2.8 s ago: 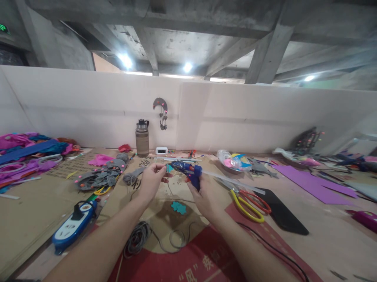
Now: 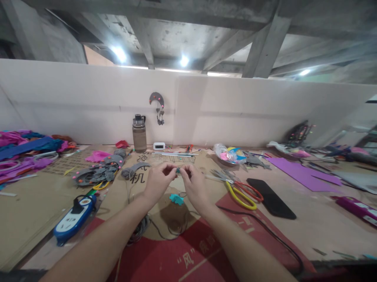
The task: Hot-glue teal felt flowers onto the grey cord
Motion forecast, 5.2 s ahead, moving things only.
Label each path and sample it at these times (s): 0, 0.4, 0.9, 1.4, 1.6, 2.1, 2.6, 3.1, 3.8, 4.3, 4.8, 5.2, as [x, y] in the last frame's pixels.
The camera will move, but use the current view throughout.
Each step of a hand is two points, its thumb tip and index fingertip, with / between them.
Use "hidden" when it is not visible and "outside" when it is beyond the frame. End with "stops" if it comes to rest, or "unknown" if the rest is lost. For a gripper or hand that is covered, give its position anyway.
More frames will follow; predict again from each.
blue hot glue gun: hidden hidden hidden hidden hidden hidden [206, 182] [206, 182] [206, 182] [206, 182] [206, 182] [188, 177]
teal felt flower: [178, 171] [177, 171] [178, 171] [179, 171] [179, 171] [181, 174] [178, 177] [178, 176] [180, 176] [177, 172] [173, 167] [171, 165]
left hand: [177, 169]/[179, 169] [177, 169]/[178, 170] [178, 167]/[179, 170] [179, 169]/[180, 172] [178, 169]/[179, 172] [179, 168]/[182, 174] [180, 173]/[180, 176] [180, 173]/[179, 176] [181, 174]/[180, 174] [177, 169]/[176, 170] [173, 166]/[171, 166] [170, 163]/[168, 164]
right hand: [181, 169]/[180, 173] [182, 169]/[180, 175] [181, 170]/[180, 174] [182, 170]/[182, 174] [182, 171]/[182, 173] [184, 172]/[183, 175] [182, 175]/[180, 177] [181, 175]/[180, 177] [183, 173]/[181, 175] [182, 174]/[184, 167] [175, 186]/[170, 190] [188, 169]/[185, 175]

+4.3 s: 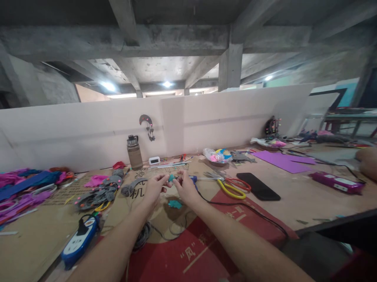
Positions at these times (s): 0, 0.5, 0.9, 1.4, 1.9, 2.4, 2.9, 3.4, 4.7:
blue hot glue gun: [193, 179] [193, 179] [178, 178] [186, 180] [185, 168] [175, 171] [174, 173] [174, 173] [178, 171]
teal felt flower: [171, 179] [168, 175] [165, 173] [167, 176] [166, 176] [160, 174] stops
left hand: [170, 175]/[170, 177] [166, 173]/[165, 175] [163, 171]/[162, 173] [165, 173]/[165, 176] [164, 174]/[163, 176] [159, 172]/[158, 175] stops
right hand: [175, 179]/[177, 174] [171, 191]/[168, 196] [181, 174]/[179, 181] [190, 187]/[190, 186] [187, 177]/[187, 172] [177, 180]/[176, 177] [176, 181]/[174, 173] [176, 181]/[174, 172] [178, 179]/[177, 171]

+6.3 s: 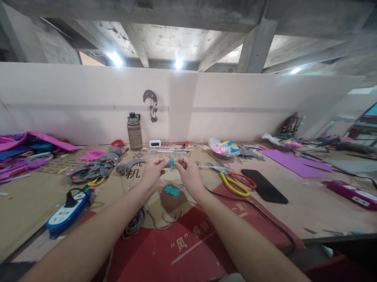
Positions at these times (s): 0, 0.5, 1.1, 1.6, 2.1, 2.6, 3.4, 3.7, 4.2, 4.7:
teal felt flower: [172, 163] [172, 164] [173, 165] [173, 167] [173, 169] [174, 167] [173, 169] stops
left hand: [170, 159]/[170, 161] [171, 161]/[171, 163] [173, 163]/[172, 165] [174, 164]/[172, 166] [173, 164]/[173, 166] [171, 162]/[173, 166] [172, 167]/[173, 167] [172, 167]/[172, 169] [171, 166]/[173, 167] [172, 171]/[173, 171]

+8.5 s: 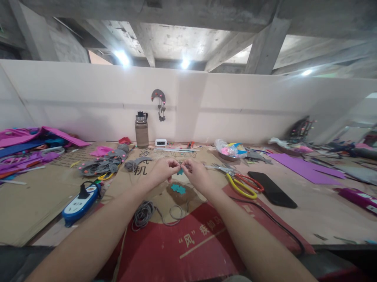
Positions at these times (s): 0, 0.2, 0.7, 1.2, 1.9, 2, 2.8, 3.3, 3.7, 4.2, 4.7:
blue hot glue gun: hidden hidden hidden hidden hidden [202, 165] [194, 166] [194, 162] [192, 159] [188, 153] [185, 155]
teal felt flower: [181, 170] [181, 168] [176, 164] [181, 168] [176, 164] [172, 161] [158, 143] [166, 150] [165, 152] [166, 154] [167, 155]
left hand: [182, 168]/[181, 170] [180, 166]/[179, 168] [176, 161]/[176, 164] [181, 166]/[182, 168] [176, 162]/[176, 163] [172, 157]/[171, 159] [156, 141]/[156, 142] [164, 147]/[164, 149] [164, 149]/[163, 152] [165, 151]/[163, 154] [166, 151]/[165, 155]
right hand: [182, 166]/[182, 168] [184, 163]/[182, 161] [183, 165]/[181, 165] [184, 164]/[183, 167] [182, 165]/[179, 166] [180, 166]/[176, 168] [197, 166]/[202, 164] [200, 165]/[200, 162] unknown

